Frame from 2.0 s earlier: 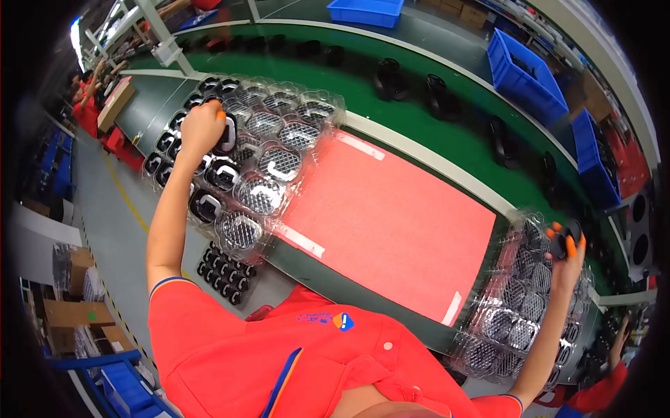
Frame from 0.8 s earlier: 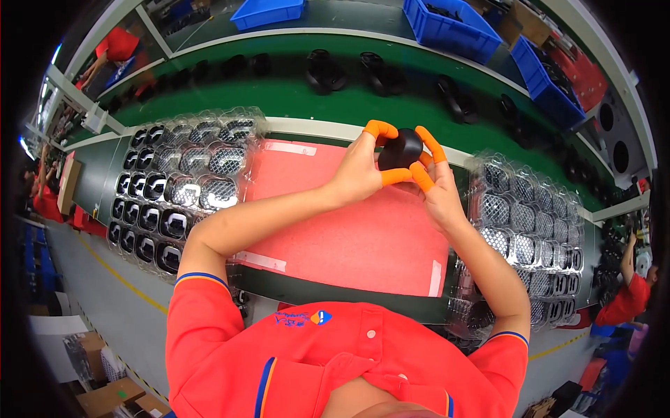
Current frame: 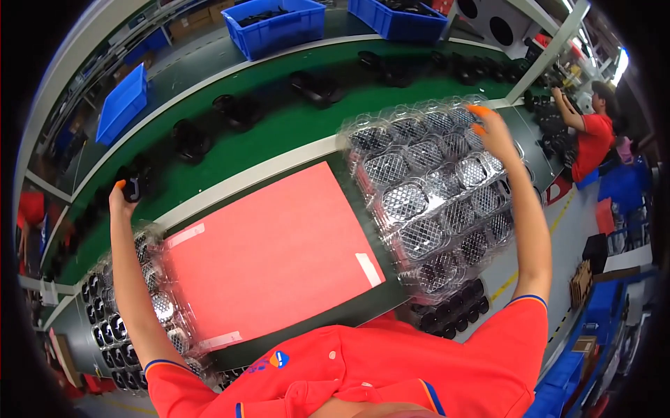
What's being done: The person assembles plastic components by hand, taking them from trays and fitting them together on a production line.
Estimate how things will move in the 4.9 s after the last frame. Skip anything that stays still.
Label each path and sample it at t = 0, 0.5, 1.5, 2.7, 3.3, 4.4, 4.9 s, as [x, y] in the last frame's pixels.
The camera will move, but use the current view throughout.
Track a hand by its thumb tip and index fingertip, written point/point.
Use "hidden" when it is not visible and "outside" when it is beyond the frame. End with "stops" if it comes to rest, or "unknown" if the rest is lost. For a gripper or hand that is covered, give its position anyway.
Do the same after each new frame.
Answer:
black earbud case shell: [130, 188] [192, 138] stops
black earbud case insert: [138, 186] [199, 156] stops
black earbud case shell: hidden hidden [102, 331] [193, 211] [109, 222] [121, 194] [121, 194]
black earbud case insert: hidden [515, 138] [272, 169] [248, 185] [117, 216] [129, 201] [129, 201]
black earbud case shell: hidden hidden hidden hidden hidden [150, 149] [257, 131]
black earbud case insert: hidden hidden hidden hidden hidden [520, 135] [271, 125]
left hand: [124, 179]/[130, 175] [120, 207]/[110, 198] [96, 307]/[104, 294] [215, 190]/[217, 169] [107, 211]/[108, 208] [144, 143]/[151, 137] [260, 139]/[243, 127]
right hand: [476, 127]/[469, 109] [518, 144]/[519, 131] [295, 138]/[276, 142] [276, 171]/[266, 149] [464, 122]/[456, 108] [507, 142]/[506, 130] [275, 127]/[274, 101]

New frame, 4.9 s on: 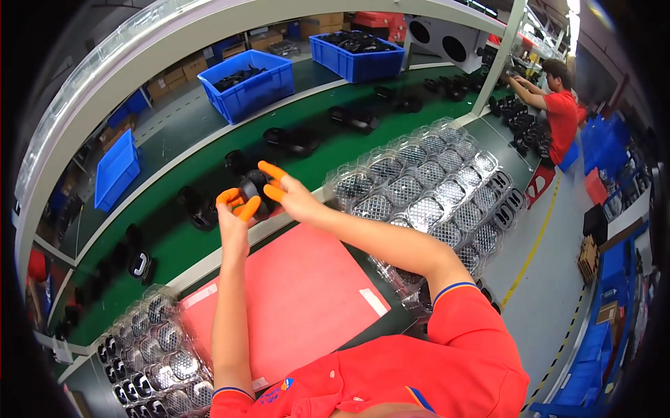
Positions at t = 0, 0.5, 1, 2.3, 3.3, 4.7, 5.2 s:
black earbud case shell: [251, 195] [249, 193] [211, 216] [115, 280] stops
black earbud case insert: [262, 186] [252, 189] [190, 228] hidden [119, 264] stops
black earbud case shell: hidden hidden hidden [110, 260] [218, 217] [224, 194] [220, 187]
left hand: [254, 200]/[236, 191] [268, 207]/[242, 186] [223, 202]/[227, 189] [126, 256]/[120, 250] [220, 206]/[209, 206] [206, 198]/[209, 183] [203, 205]/[225, 187]
right hand: [266, 189]/[261, 164] [267, 200]/[258, 176] [275, 185]/[268, 175] [276, 205]/[269, 205] [231, 196]/[225, 192] [216, 205]/[225, 190] [215, 202]/[221, 183]

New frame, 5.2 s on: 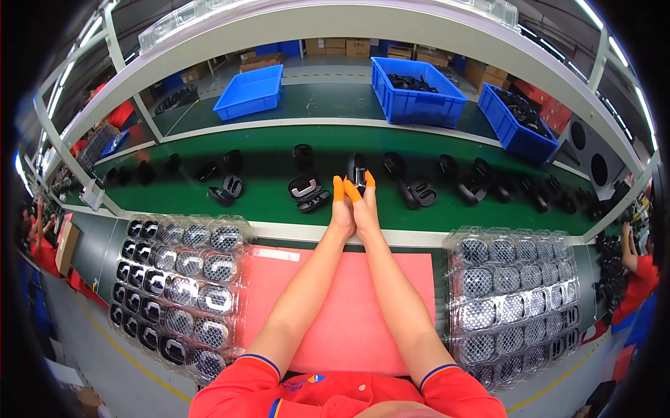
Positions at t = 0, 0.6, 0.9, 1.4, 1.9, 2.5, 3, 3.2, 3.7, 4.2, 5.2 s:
black earbud case shell: [358, 173] [359, 177] [360, 176] [364, 173] [344, 169] [311, 166] [316, 168] [316, 168] [317, 168] [318, 171] [294, 147]
left hand: [334, 178]/[361, 176] [340, 177]/[359, 176] [341, 177]/[359, 176] [343, 169]/[368, 167] [325, 159]/[349, 157] [290, 163]/[323, 147] [296, 163]/[323, 149] [296, 162]/[322, 149] [297, 162]/[323, 151] [298, 164]/[322, 152] [276, 142]/[299, 137]
right hand: [347, 183]/[360, 170] [348, 184]/[360, 174] [349, 184]/[361, 174] [347, 184]/[376, 163] [347, 181]/[374, 158] [317, 197]/[305, 190] [319, 198]/[306, 192] [319, 198]/[305, 192] [320, 197]/[305, 192] [320, 198]/[306, 195] [333, 191]/[319, 182]

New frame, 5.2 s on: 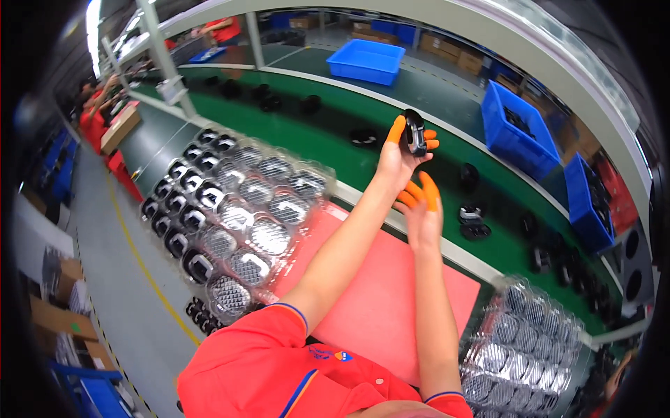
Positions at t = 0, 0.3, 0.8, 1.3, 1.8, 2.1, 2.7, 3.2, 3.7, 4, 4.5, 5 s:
black earbud case shell: [414, 133] [360, 145] [372, 144] [377, 141] [450, 176] [410, 135] [393, 137] [381, 130] [437, 162] [480, 216] [479, 224] [484, 227]
black earbud case shell: hidden hidden hidden hidden [477, 196] [441, 219] [376, 289] stops
black earbud case insert: hidden hidden hidden hidden hidden hidden hidden hidden [577, 336] [508, 239] [488, 231] [490, 234]
left hand: [401, 120]/[421, 125] [357, 127]/[362, 135] [371, 133]/[370, 139] [388, 133]/[379, 141] [452, 145]/[461, 168] [395, 106]/[428, 129] [349, 106]/[385, 107] [337, 104]/[372, 102] [416, 132]/[426, 142] [483, 205]/[480, 196] [488, 230]/[479, 204] [483, 244]/[482, 205]
right hand: [432, 189]/[420, 175] [434, 190]/[425, 179] [426, 191]/[419, 181] [434, 189]/[426, 179] [491, 192]/[492, 181] [444, 215]/[441, 197] [476, 222]/[478, 196] [557, 404]/[568, 385] [574, 331]/[581, 324] [511, 243]/[519, 225] [490, 237]/[501, 218] [483, 240]/[498, 219]

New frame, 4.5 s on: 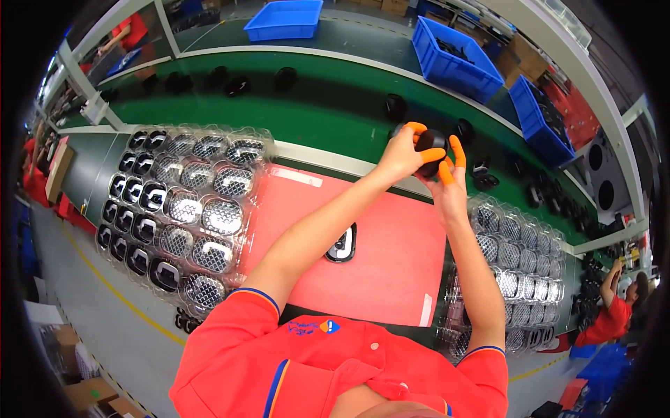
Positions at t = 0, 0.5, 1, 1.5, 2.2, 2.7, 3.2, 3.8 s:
black earbud case shell: [428, 149] [434, 152] [413, 138] [308, 105] [357, 116] stops
black earbud case insert: [439, 155] [442, 157] [433, 147] [325, 109] [371, 130] stops
black earbud case shell: [238, 86] [238, 86] [238, 86] [238, 86] [255, 82] [272, 65] [440, 117] [441, 163]
black earbud case insert: hidden hidden hidden hidden hidden [556, 329] [531, 197] [436, 168]
left hand: [439, 154]/[423, 130] [437, 169]/[427, 131] [403, 132]/[415, 120] [298, 91]/[292, 94] [269, 92]/[257, 76] [270, 60]/[263, 62] [384, 88]/[404, 102] [425, 169]/[414, 141]
right hand: [443, 160]/[450, 140] [436, 165]/[446, 141] [449, 155]/[446, 139] [430, 161]/[423, 151] [536, 246]/[538, 235] [554, 335]/[557, 324] [512, 192]/[517, 178] [435, 168]/[437, 148]

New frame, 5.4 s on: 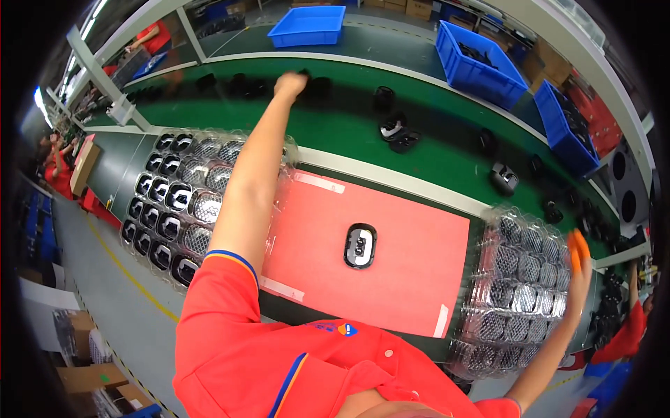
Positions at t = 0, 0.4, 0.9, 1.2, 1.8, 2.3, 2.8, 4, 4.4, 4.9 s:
black earbud case shell: [300, 82] [362, 104] stops
black earbud case shell: hidden hidden hidden [255, 81] [270, 84] [379, 71] [455, 169] [421, 109] [273, 96] [268, 100]
black earbud case insert: hidden hidden [550, 357] [574, 348] [582, 281] [515, 165] [458, 173] [445, 121] [286, 105] [277, 106]
left hand: [306, 78]/[300, 80] [280, 89]/[280, 88] [260, 87]/[254, 80] [265, 99]/[262, 76] [280, 93]/[274, 73] [361, 60]/[382, 65] [458, 182]/[448, 150] [415, 95]/[422, 96] [268, 87]/[265, 84] [267, 88]/[256, 79]
right hand: [574, 253]/[577, 236] [553, 358]/[568, 333] [549, 363]/[560, 348] [579, 348]/[584, 339] [590, 280]/[592, 268] [538, 179]/[536, 157] [468, 179]/[473, 158] [523, 182]/[517, 166] [584, 324]/[587, 309] [558, 244]/[563, 233]

